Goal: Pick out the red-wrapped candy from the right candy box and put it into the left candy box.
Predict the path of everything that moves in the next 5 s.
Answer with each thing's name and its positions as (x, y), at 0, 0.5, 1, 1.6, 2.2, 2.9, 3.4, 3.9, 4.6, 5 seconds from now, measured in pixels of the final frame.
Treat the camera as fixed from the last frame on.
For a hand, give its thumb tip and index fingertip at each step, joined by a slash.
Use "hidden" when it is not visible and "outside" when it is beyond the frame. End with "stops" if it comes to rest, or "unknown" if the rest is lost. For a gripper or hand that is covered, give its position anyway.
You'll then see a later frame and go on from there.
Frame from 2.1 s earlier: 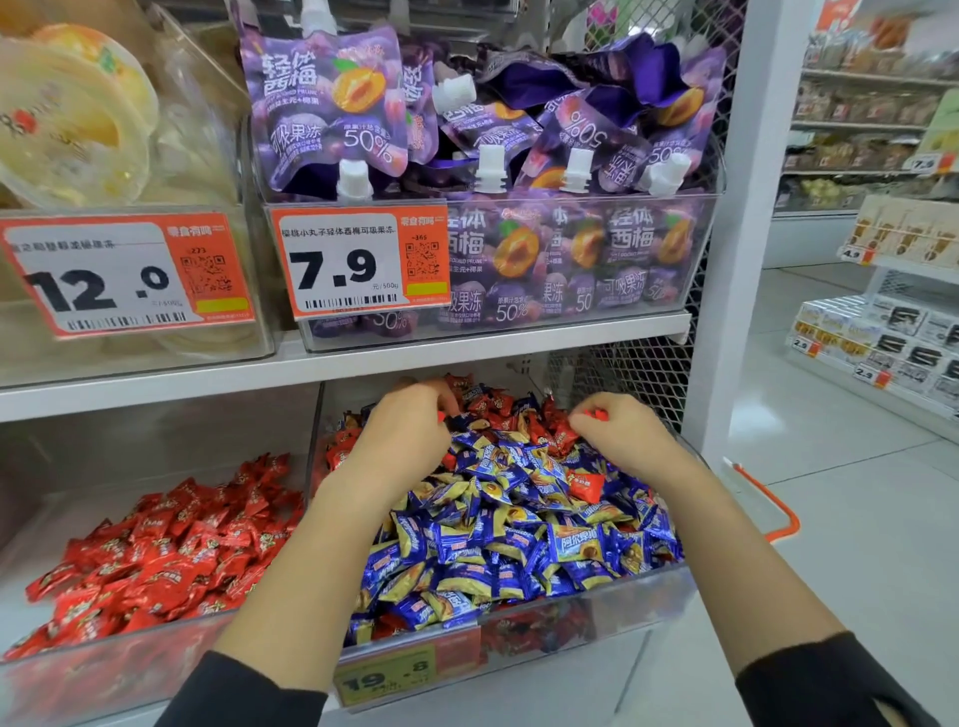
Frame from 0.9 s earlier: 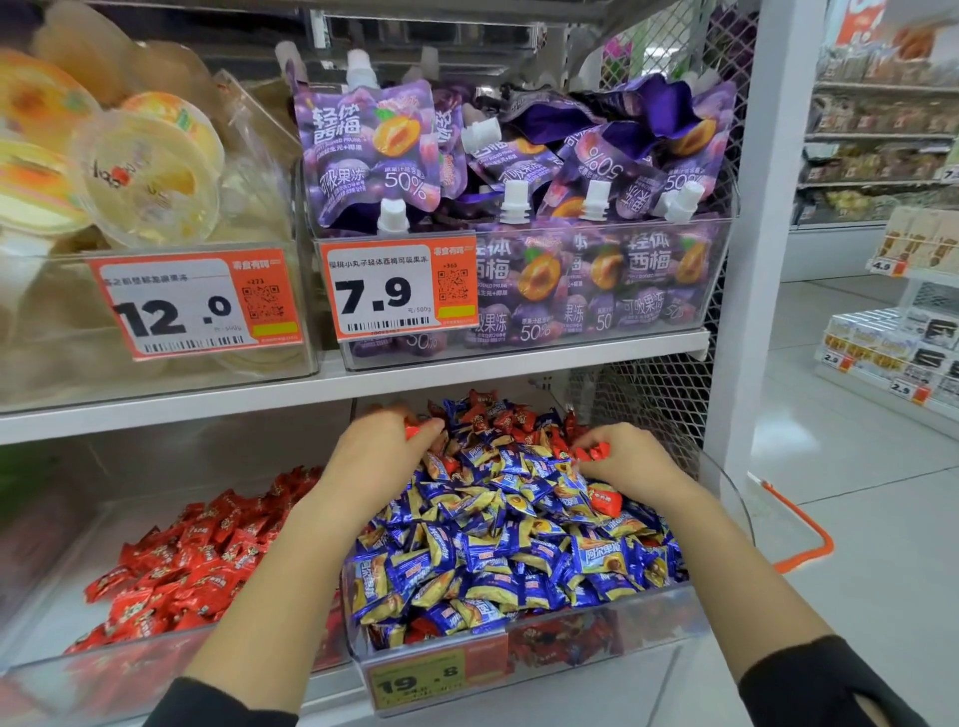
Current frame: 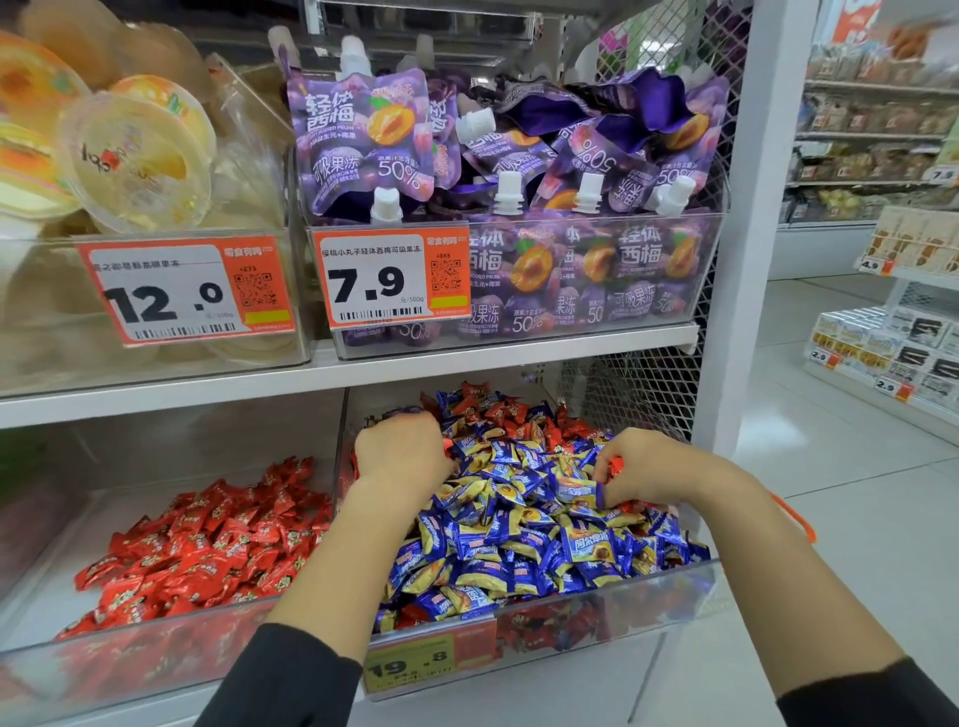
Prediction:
handful of red-wrapped candies: (447, 445) (363, 448) hidden hidden hidden hidden hidden hidden hidden hidden
handful of red-wrapped candies: (614, 466) (484, 437) hidden hidden hidden hidden hidden hidden hidden hidden
left hand: (446, 446)/(423, 441) (364, 440)/(375, 460) (191, 463)/(176, 478) (390, 466)/(347, 435) (392, 473)/(330, 425) (437, 460)/(389, 399) (516, 514)/(445, 446) (506, 461)/(472, 414) (541, 439)/(525, 420) (563, 532)/(561, 461)
right hand: (597, 502)/(595, 491) (457, 458)/(475, 448) (195, 533)/(215, 472) (531, 431)/(524, 429) (542, 394)/(547, 406) (471, 412)/(456, 410) (486, 444)/(461, 438) (494, 442)/(479, 424) (556, 546)/(552, 469) (570, 477)/(564, 423)

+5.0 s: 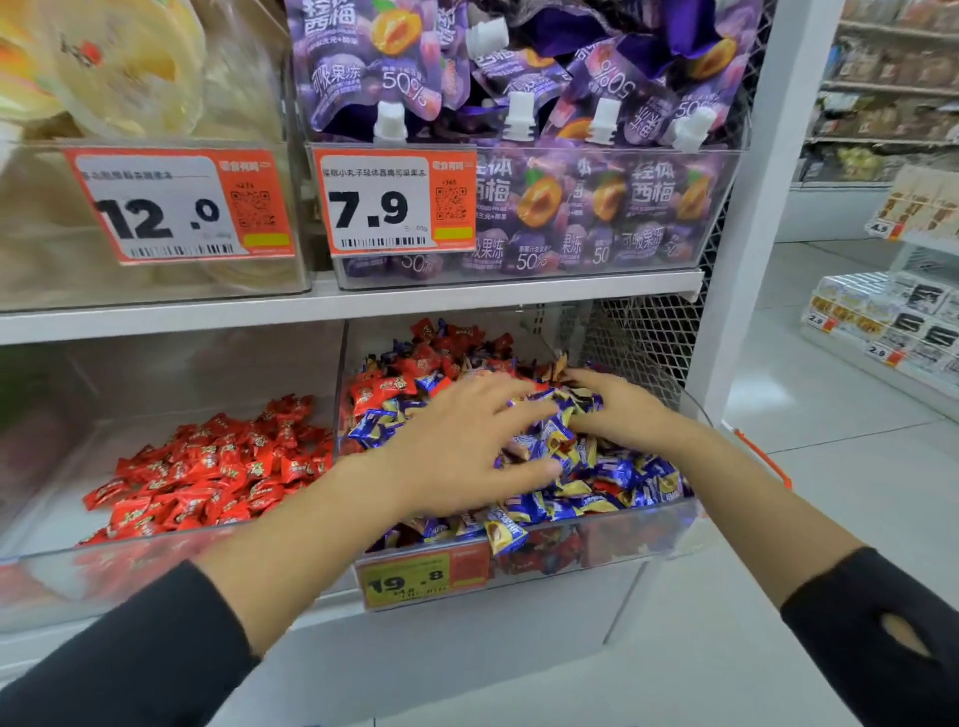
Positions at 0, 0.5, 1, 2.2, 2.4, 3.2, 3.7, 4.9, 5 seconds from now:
handful of red-wrapped candies: hidden hidden hidden (442, 366) (456, 391) (401, 386) (404, 371) hidden hidden
handful of red-wrapped candies: hidden hidden hidden (488, 441) (500, 420) (517, 367) (499, 404) (543, 397) (550, 398)
left hand: (556, 464)/(557, 401) (586, 450)/(580, 377) (523, 420)/(499, 366) (448, 374)/(443, 336) (464, 394)/(451, 374) (400, 389)/(400, 379) (423, 367)/(406, 362) (497, 357)/(509, 342) (520, 372)/(520, 361)
right hand: (564, 420)/(562, 369) (590, 443)/(583, 405) (530, 455)/(516, 407) (470, 461)/(462, 411) (492, 437)/(479, 410) (505, 364)/(470, 352) (479, 407)/(485, 405) (528, 403)/(520, 378) (537, 403)/(531, 380)

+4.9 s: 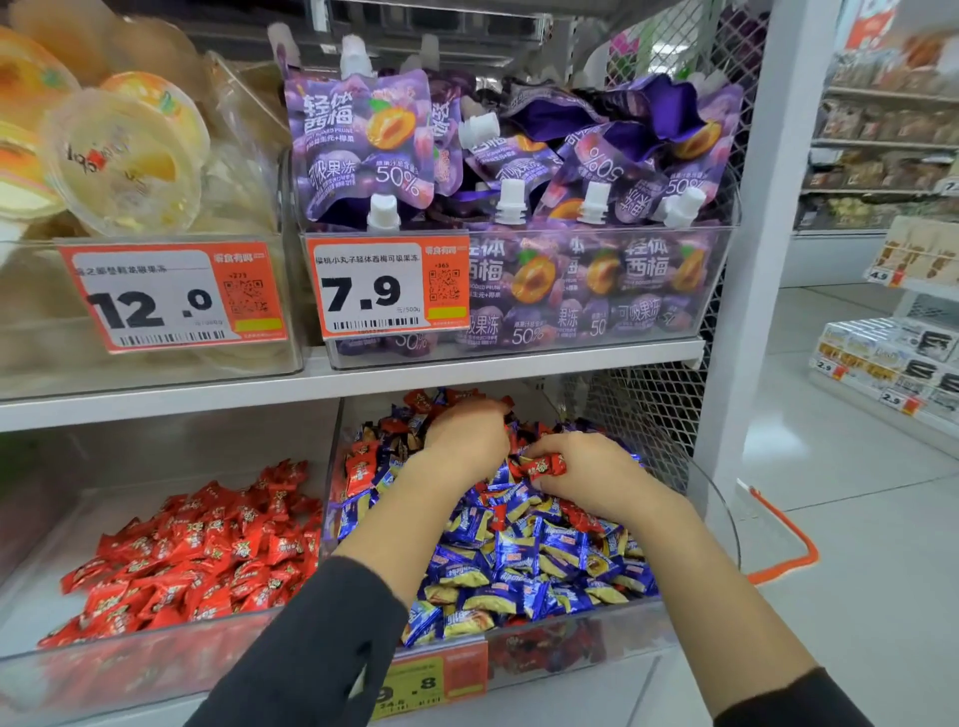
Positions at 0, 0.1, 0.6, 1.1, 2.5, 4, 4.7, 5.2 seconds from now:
handful of red-wrapped candies: hidden hidden (473, 463) (466, 491) (469, 461) hidden hidden hidden
handful of red-wrapped candies: (545, 466) (552, 468) (577, 449) (615, 508) (550, 502) hidden hidden hidden
left hand: (496, 425)/(509, 407) (520, 439)/(520, 426) (491, 462)/(494, 458) (507, 517)/(445, 508) (490, 469)/(479, 459) (125, 462)/(136, 460) (363, 466)/(346, 458) (358, 463)/(346, 452)
right hand: (530, 474)/(521, 446) (539, 473)/(532, 447) (563, 452)/(543, 437) (585, 518)/(577, 516) (529, 521)/(504, 478) (256, 475)/(265, 451) (484, 425)/(488, 409) (371, 413)/(377, 406)

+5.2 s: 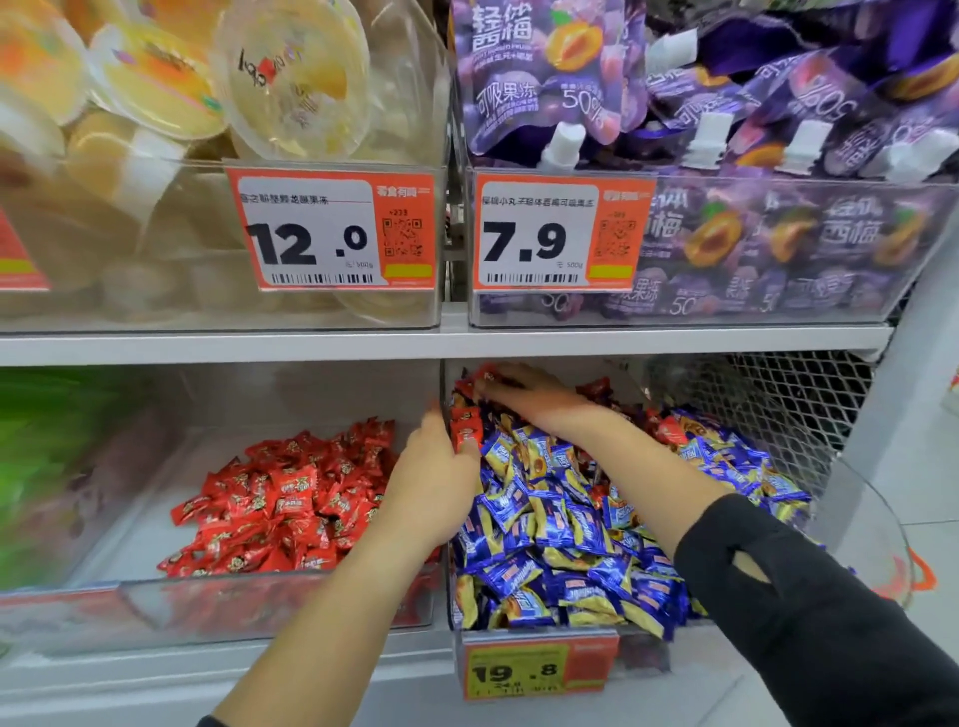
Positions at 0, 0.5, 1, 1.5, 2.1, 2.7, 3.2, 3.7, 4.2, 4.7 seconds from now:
handful of red-wrapped candies: hidden hidden hidden (605, 453) (579, 429) (556, 409) (546, 412) (534, 416) (468, 414) (485, 409)
handful of red-wrapped candies: hidden hidden hidden (705, 449) (672, 509) (696, 432) (672, 474) (684, 462) (684, 438) (757, 488)
left hand: (467, 430)/(450, 417) (486, 410)/(477, 388) (629, 445)/(628, 437) (617, 464)/(627, 474) (695, 519)/(664, 482) (561, 407)/(556, 402) (605, 435)/(595, 416) (550, 423)/(545, 425) (494, 429)/(480, 399) (458, 439)/(471, 432)
right hand: (475, 378)/(475, 372) (547, 462)/(530, 441) (692, 470)/(671, 443) (678, 451)/(665, 446) (674, 515)/(637, 457) (686, 431)/(676, 438) (642, 487)/(634, 440) (683, 474)/(653, 456) (647, 436)/(671, 449) (714, 515)/(716, 510)

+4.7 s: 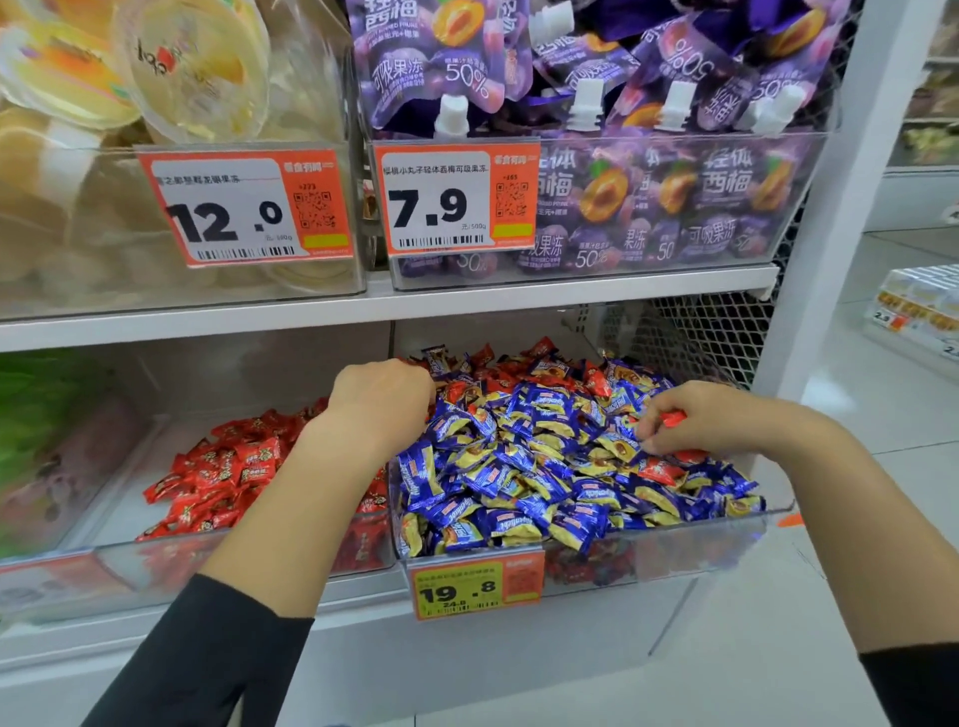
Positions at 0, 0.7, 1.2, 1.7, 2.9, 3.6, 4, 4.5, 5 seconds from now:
handful of red-wrapped candies: (429, 371) (451, 364) (473, 375) (469, 372) (413, 392) hidden hidden hidden hidden
handful of red-wrapped candies: (673, 421) (668, 405) (607, 365) (581, 389) (531, 393) hidden hidden hidden hidden
left hand: (407, 400)/(421, 395) (464, 363)/(444, 366) (466, 376)/(455, 381) (466, 369)/(467, 367) (429, 381)/(441, 386) (215, 389)/(242, 394) (423, 388)/(383, 368) (401, 417)/(401, 384) (399, 411)/(395, 384)
right hand: (637, 448)/(640, 444) (638, 418)/(640, 431) (598, 372)/(588, 344) (584, 397)/(579, 388) (506, 386)/(493, 375) (349, 407)/(342, 386) (538, 387)/(536, 372) (452, 345)/(465, 351) (459, 373)/(460, 384)

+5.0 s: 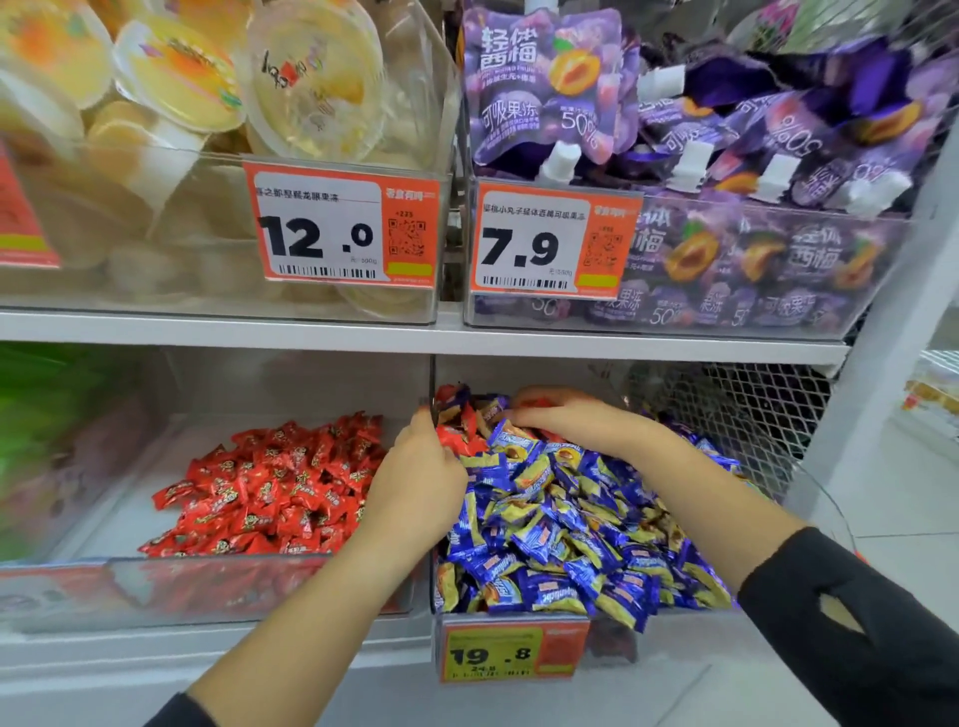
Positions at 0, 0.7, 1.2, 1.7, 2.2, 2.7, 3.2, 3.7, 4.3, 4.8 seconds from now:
handful of red-wrapped candies: hidden hidden (610, 460) (571, 420) (589, 437) (567, 455) (489, 414) (547, 451) (482, 410) (477, 412)
handful of red-wrapped candies: hidden hidden (653, 475) (625, 466) (720, 455) (701, 485) (683, 485) (662, 450) (571, 444) (541, 455)
left hand: (439, 445)/(435, 415) (545, 411)/(572, 407) (636, 484)/(628, 444) (591, 418)/(600, 421) (627, 443)/(614, 436) (600, 474)/(571, 467) (503, 420)/(503, 416) (559, 461)/(559, 427) (495, 408)/(473, 393) (494, 410)/(479, 391)
right hand: (501, 412)/(501, 422) (639, 438)/(615, 421) (645, 488)/(617, 454) (592, 482)/(587, 458) (680, 449)/(659, 456) (696, 493)/(698, 496) (666, 469)/(685, 488) (639, 463)/(647, 457) (555, 449)/(553, 424) (525, 466)/(523, 444)

